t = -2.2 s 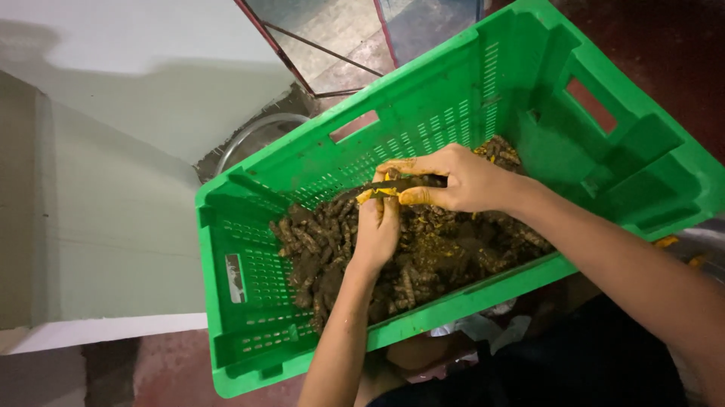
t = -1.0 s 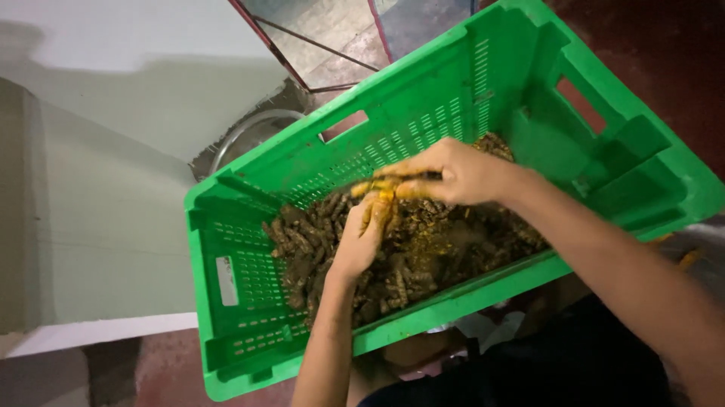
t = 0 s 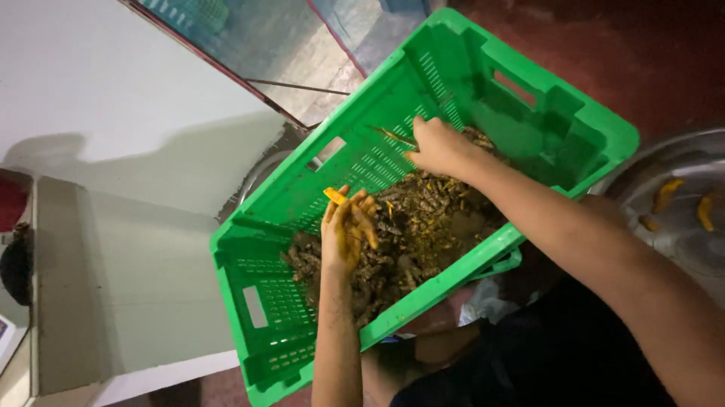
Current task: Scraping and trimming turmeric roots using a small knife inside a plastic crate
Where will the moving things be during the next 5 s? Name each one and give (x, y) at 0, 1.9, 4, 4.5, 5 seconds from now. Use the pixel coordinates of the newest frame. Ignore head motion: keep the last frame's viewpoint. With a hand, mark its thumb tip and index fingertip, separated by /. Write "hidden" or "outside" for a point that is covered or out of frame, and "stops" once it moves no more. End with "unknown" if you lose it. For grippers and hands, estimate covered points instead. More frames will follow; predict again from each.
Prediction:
small knife: (402, 140) hidden hidden (387, 167) (381, 191)
left hand: (350, 201)/(347, 187) (356, 231)/(351, 231) (329, 226)/(324, 225) (349, 244)/(349, 236) (363, 244)/(366, 240)

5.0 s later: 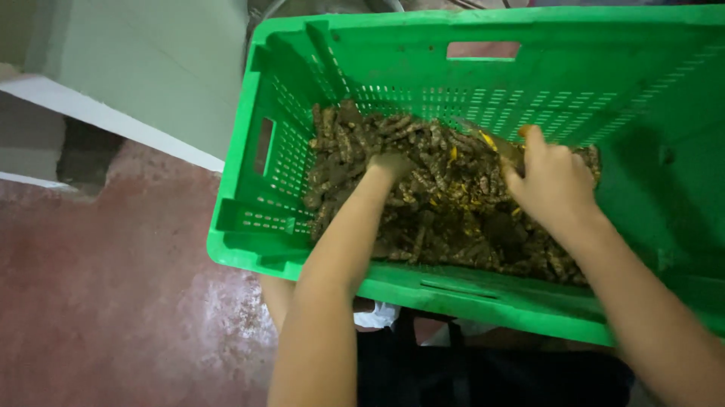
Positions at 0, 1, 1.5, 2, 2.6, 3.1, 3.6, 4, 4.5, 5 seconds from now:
small knife: (501, 147) (492, 151) (498, 132) (621, 63) (607, 72) (530, 91) (604, 73) (513, 105) (529, 116) (561, 93)
long turmeric root: hidden hidden hidden (526, 112) (517, 111) (500, 117) (524, 114) (524, 99) (534, 93) (519, 103)
left hand: (396, 161)/(399, 158) (433, 216)/(432, 216) (437, 170)/(437, 165) (510, 119)/(503, 109) (462, 132)/(453, 125) (514, 123)/(510, 109) (518, 117)/(515, 122) (510, 111)/(528, 101) (516, 116)/(537, 98) (511, 115)/(530, 78)
right hand: (510, 168)/(527, 140) (503, 175)/(526, 138) (509, 153)/(523, 142) (560, 89)/(559, 107) (550, 95)/(546, 104) (516, 109)/(521, 105) (556, 87)/(550, 96) (516, 124)/(539, 86) (532, 125)/(574, 56) (572, 101)/(599, 65)

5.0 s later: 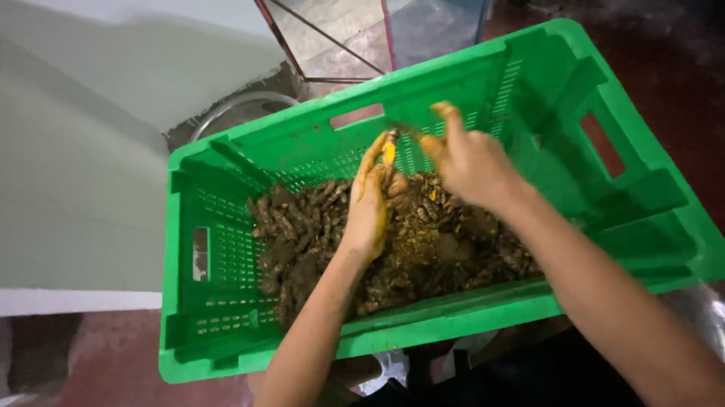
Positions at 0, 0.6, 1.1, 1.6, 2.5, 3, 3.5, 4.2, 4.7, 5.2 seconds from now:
small knife: (417, 135) (405, 139) (424, 115) (401, 145) (401, 144) (410, 138) (409, 141) (441, 131) (405, 153) (411, 138)
long turmeric root: (389, 153) (390, 161) (398, 161) (391, 162) (390, 163) (392, 167) (398, 163) (386, 165) (397, 165) (399, 163)
left hand: (385, 163)/(389, 132) (388, 163)/(396, 138) (395, 164)/(403, 137) (381, 165)/(393, 151) (379, 161)/(393, 152) (386, 166)/(401, 148) (395, 168)/(405, 155) (382, 169)/(396, 163) (393, 172)/(399, 165) (395, 174)/(400, 165)
right hand: (423, 139)/(436, 107) (416, 144)/(423, 114) (423, 130)/(444, 106) (405, 156)/(412, 123) (405, 156)/(417, 126) (419, 148)/(441, 125) (420, 152)/(435, 128) (440, 135)/(461, 124) (414, 159)/(427, 136) (427, 149)/(432, 144)

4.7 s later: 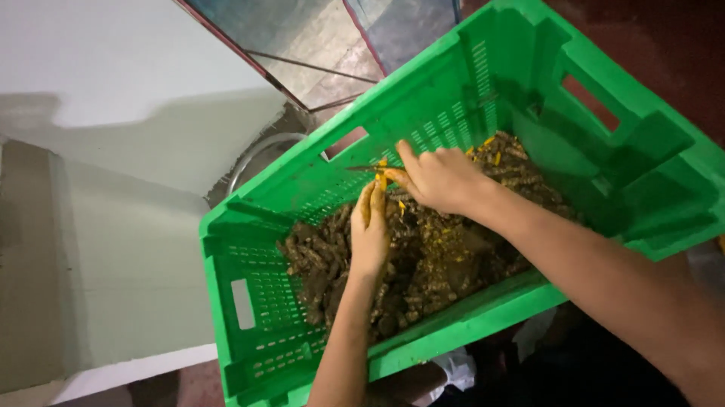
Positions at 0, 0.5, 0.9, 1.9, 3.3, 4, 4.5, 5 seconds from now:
small knife: (383, 168) (382, 155) (405, 137) (375, 177) stops
long turmeric root: (381, 181) (379, 180) (378, 179) (365, 191) (370, 187) (373, 187) stops
left hand: (377, 190)/(384, 180) (376, 192)/(382, 181) (373, 195)/(377, 180) (368, 197)/(365, 188) (372, 201)/(366, 197) (373, 205)/(362, 199) stops
right hand: (391, 173)/(402, 146) (397, 162)/(406, 153) (416, 143)/(432, 129) (388, 186)/(404, 153) (384, 192)/(398, 164) (384, 184)/(398, 160) (385, 182)/(403, 162) (387, 182)/(403, 157)

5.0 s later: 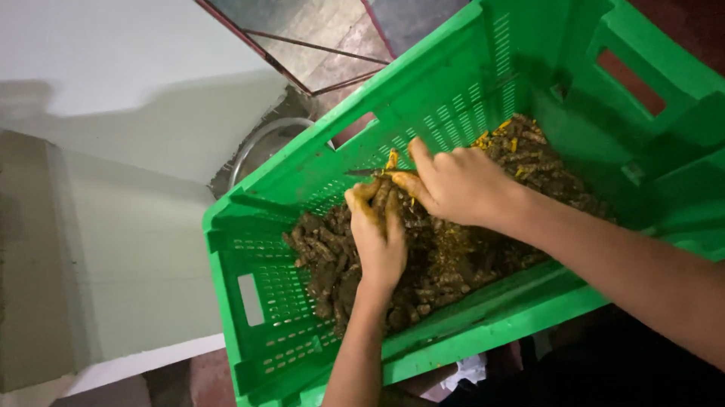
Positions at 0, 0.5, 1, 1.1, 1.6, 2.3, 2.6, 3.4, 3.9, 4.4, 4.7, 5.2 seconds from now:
small knife: (385, 172) (385, 173) (406, 137) (389, 148) (388, 188) (369, 214) (372, 213) (368, 189) (410, 170) (384, 192) (389, 181) (400, 169)
long turmeric root: (386, 181) (383, 183) (383, 181) (381, 180) (366, 189) (373, 183) (374, 184) (384, 207) (379, 172) (387, 172) (388, 166) (397, 183)
left hand: (388, 198)/(377, 193) (387, 199)/(374, 196) (390, 195)/(374, 192) (390, 193)/(374, 188) (355, 181)/(373, 178) (366, 185)/(368, 149) (367, 188)/(365, 149) (371, 198)/(367, 158) (395, 195)/(364, 155) (389, 197)/(386, 171) (392, 203)/(393, 187) (391, 195)/(402, 192)
right hand: (399, 174)/(415, 145) (399, 171)/(414, 149) (418, 142)/(446, 122) (403, 160)/(423, 143) (381, 196)/(406, 215) (381, 220)/(383, 175) (385, 219)/(395, 174) (380, 202)/(390, 170) (388, 169)/(386, 149) (389, 195)/(372, 134) (396, 196)/(379, 145) (409, 175)/(402, 156)

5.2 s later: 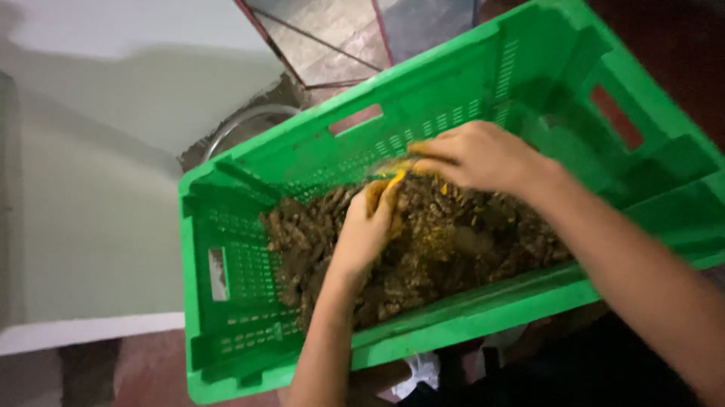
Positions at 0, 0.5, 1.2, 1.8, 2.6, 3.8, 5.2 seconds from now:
small knife: (406, 163) (385, 183) (403, 162) (390, 195) (412, 148) (408, 179) (397, 188)
long turmeric root: (398, 177) (387, 160) (398, 164) (383, 159) (403, 175) (399, 167) (394, 168)
left hand: (391, 188)/(400, 188) (392, 193)/(396, 170) (405, 193)/(406, 164) (402, 200)/(395, 160) (412, 203)/(417, 157) (404, 198)/(419, 183) (402, 199)/(391, 163)
right hand: (414, 170)/(408, 152) (395, 186)/(386, 131) (409, 169)/(401, 132) (403, 201)/(379, 123) (424, 164)/(405, 112) (410, 185)/(393, 140) (412, 192)/(389, 137)

